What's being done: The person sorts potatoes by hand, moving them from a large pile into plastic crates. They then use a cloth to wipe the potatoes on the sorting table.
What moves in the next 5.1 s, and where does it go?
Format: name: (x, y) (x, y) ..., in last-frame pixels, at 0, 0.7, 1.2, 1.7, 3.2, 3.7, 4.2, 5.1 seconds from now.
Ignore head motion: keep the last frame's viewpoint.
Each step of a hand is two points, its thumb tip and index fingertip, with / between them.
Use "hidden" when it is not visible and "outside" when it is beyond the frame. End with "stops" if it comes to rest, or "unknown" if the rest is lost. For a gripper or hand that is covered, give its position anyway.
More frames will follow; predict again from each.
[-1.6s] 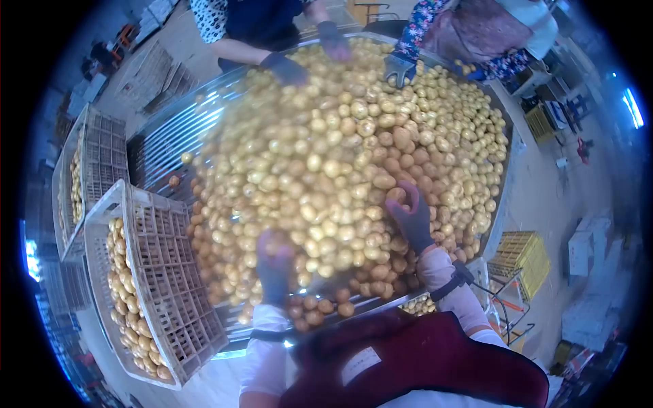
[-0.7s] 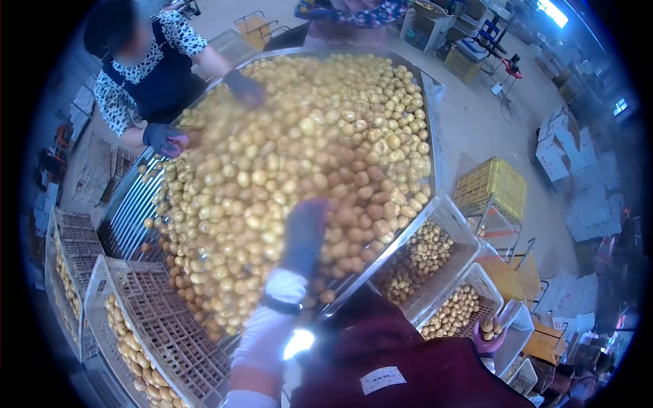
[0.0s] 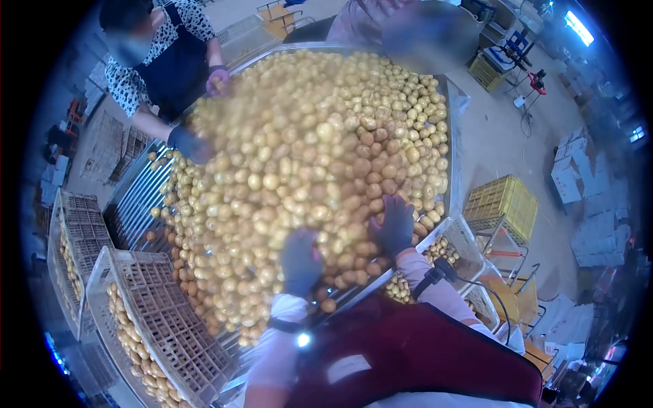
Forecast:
handful of potatoes: hidden (284, 275) (441, 302) hidden hidden hidden hidden hidden
handful of potatoes: hidden hidden hidden hidden (303, 253) (366, 299) hidden hidden
left hand: (314, 251)/(314, 235) (263, 263)/(283, 246) (397, 296)/(402, 276) (316, 296)/(322, 283) (306, 257)/(296, 241) (366, 301)/(364, 279) (340, 214)/(332, 186) (349, 226)/(343, 212)
right hand: (371, 219)/(385, 197) (372, 231)/(378, 214) (463, 296)/(452, 286) (434, 292)/(436, 283) (351, 265)/(353, 262) (380, 285)/(360, 283) (485, 325)/(482, 323) (388, 209)/(390, 202)

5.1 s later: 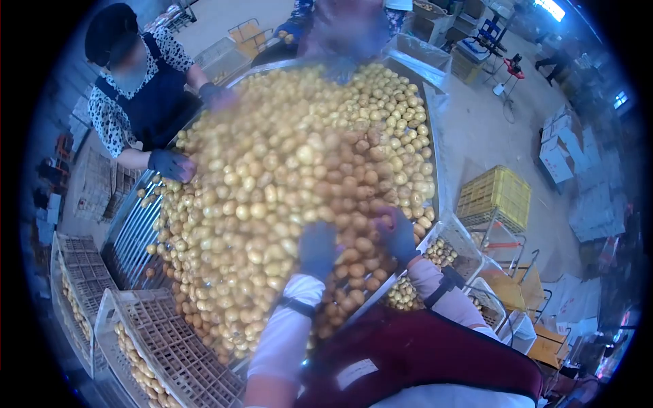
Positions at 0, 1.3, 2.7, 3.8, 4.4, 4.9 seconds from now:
handful of potatoes: (384, 221) (394, 236) (384, 284) hidden hidden hidden
left hand: (340, 245)/(332, 232) (355, 256)/(350, 240) (387, 291)/(382, 265) (275, 252)/(256, 230) (312, 153)/(305, 137) (316, 178)/(311, 170)
right hand: (376, 224)/(377, 217) (388, 237)/(397, 216) (374, 273)/(365, 259) (364, 156)/(369, 141) (355, 138)/(359, 133) (353, 145)/(358, 135)

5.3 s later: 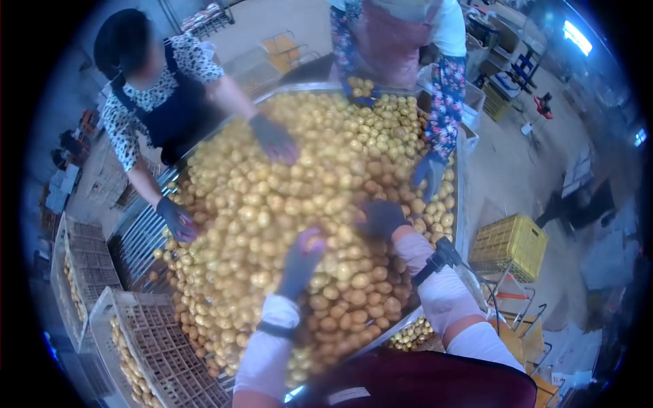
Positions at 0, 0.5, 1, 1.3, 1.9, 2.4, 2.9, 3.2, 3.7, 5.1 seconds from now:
yellow potato: (314, 243) (299, 293) hidden hidden hidden hidden hidden hidden hidden hidden
handful of potatoes: (360, 216) (363, 268) (450, 368) (458, 396) hidden hidden hidden hidden hidden hidden
handful of potatoes: hidden hidden hidden hidden hidden hidden hidden hidden (213, 288) (216, 361)
left hand: (319, 243)/(317, 234) (282, 295)/(303, 278) (406, 372)/(417, 349) (309, 310)/(297, 283) (297, 299)/(281, 277) (294, 294)/(279, 273) (293, 301)/(280, 279) (296, 327)/(291, 311) (214, 287)/(204, 280) (203, 363)/(210, 350)
right hand: (355, 221)/(361, 209) (386, 252)/(361, 251) (472, 362)/(456, 356) (463, 386)/(465, 385) (355, 220)/(364, 197) (313, 188)/(310, 179) (323, 202)/(323, 196) (334, 212)/(329, 199) (338, 224)/(333, 208) (256, 301)/(242, 290)

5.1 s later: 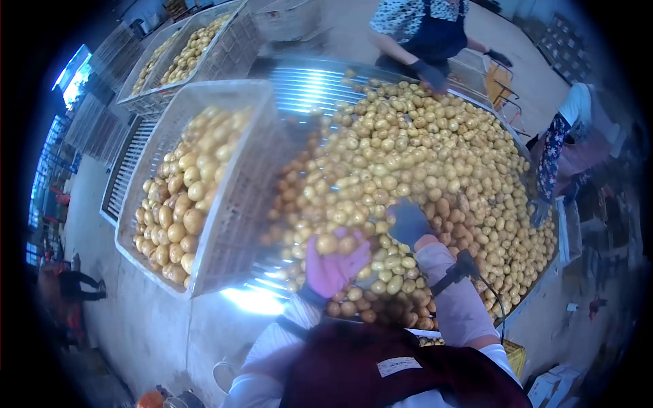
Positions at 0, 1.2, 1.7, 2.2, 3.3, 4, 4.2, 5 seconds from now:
handful of potatoes: hidden hidden hidden hidden hidden (452, 259) (452, 294) hidden
handful of potatoes: hidden hidden hidden hidden (486, 231) (471, 276) (451, 305) hidden
left hand: (316, 233)/(346, 231) (409, 259)/(416, 238) (411, 259)/(415, 234) (441, 220)/(446, 207) (444, 216)/(451, 203) (453, 260)/(460, 245) (452, 292)/(457, 275) (458, 221)/(462, 204)
right hand: (392, 229)/(389, 212) (445, 396)/(450, 401) (479, 232)/(495, 223) (478, 206)/(488, 195) (479, 235)/(485, 227) (474, 274)/(473, 260) (454, 292)/(449, 282) (460, 387)/(463, 389)

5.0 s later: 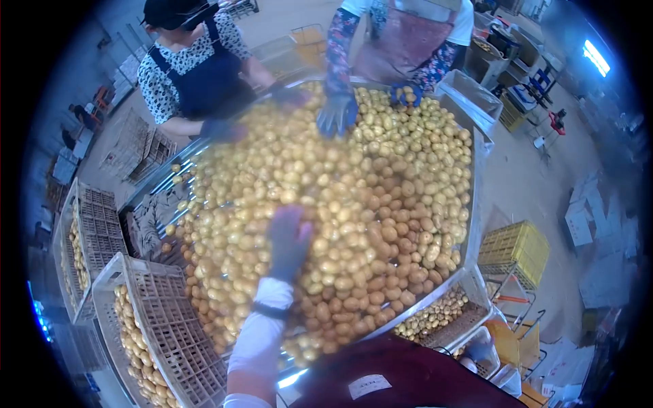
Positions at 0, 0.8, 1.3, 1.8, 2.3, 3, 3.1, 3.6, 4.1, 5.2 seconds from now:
handful of potatoes: hidden hidden hidden hidden hidden hidden hidden (283, 278) (417, 323) hidden
handful of potatoes: hidden hidden hidden hidden hidden (334, 198) (335, 201) (339, 215) (421, 330) hidden
left hand: (312, 228)/(304, 210) (339, 262)/(332, 247) (338, 259)/(330, 243) (284, 246)/(276, 232) (280, 233)/(260, 213) (301, 249)/(292, 224) (302, 248)/(291, 223) (258, 272)/(278, 252) (425, 343)/(420, 317) (298, 313)/(284, 294)
right hand: (482, 325)/(488, 322) (334, 176)/(337, 157) (314, 208)/(323, 193) (462, 303)/(478, 297) (295, 230)/(285, 212) (325, 207)/(325, 192) (328, 199)/(321, 183) (332, 225)/(334, 208) (417, 326)/(411, 312) (329, 272)/(328, 250)

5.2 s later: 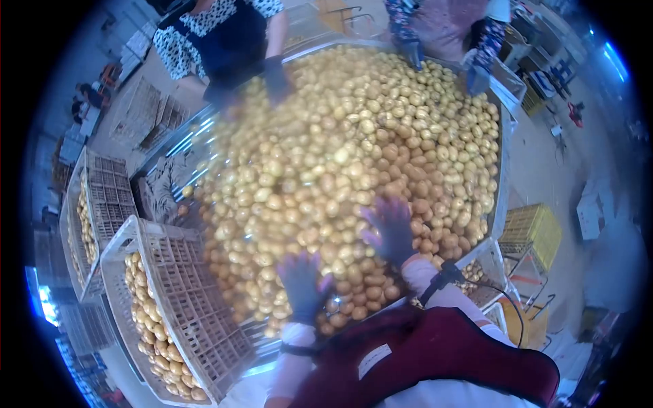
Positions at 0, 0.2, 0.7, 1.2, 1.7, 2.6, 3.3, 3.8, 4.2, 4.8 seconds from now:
left hand: (330, 275)/(316, 254) (329, 273)/(316, 252) (329, 272)/(318, 250) (325, 271)/(315, 253) (347, 226)/(346, 218) (351, 226)/(340, 217) (413, 264)/(410, 241) (341, 261)/(327, 235) stops
right hand: (366, 230)/(367, 207) (373, 182)/(371, 161) (348, 209)/(351, 194) (394, 221)/(406, 206) (451, 273)/(461, 260) (390, 200)/(389, 194) (454, 244)/(440, 247) (497, 309)/(504, 308) (429, 199)/(436, 186) (418, 190)/(418, 181)

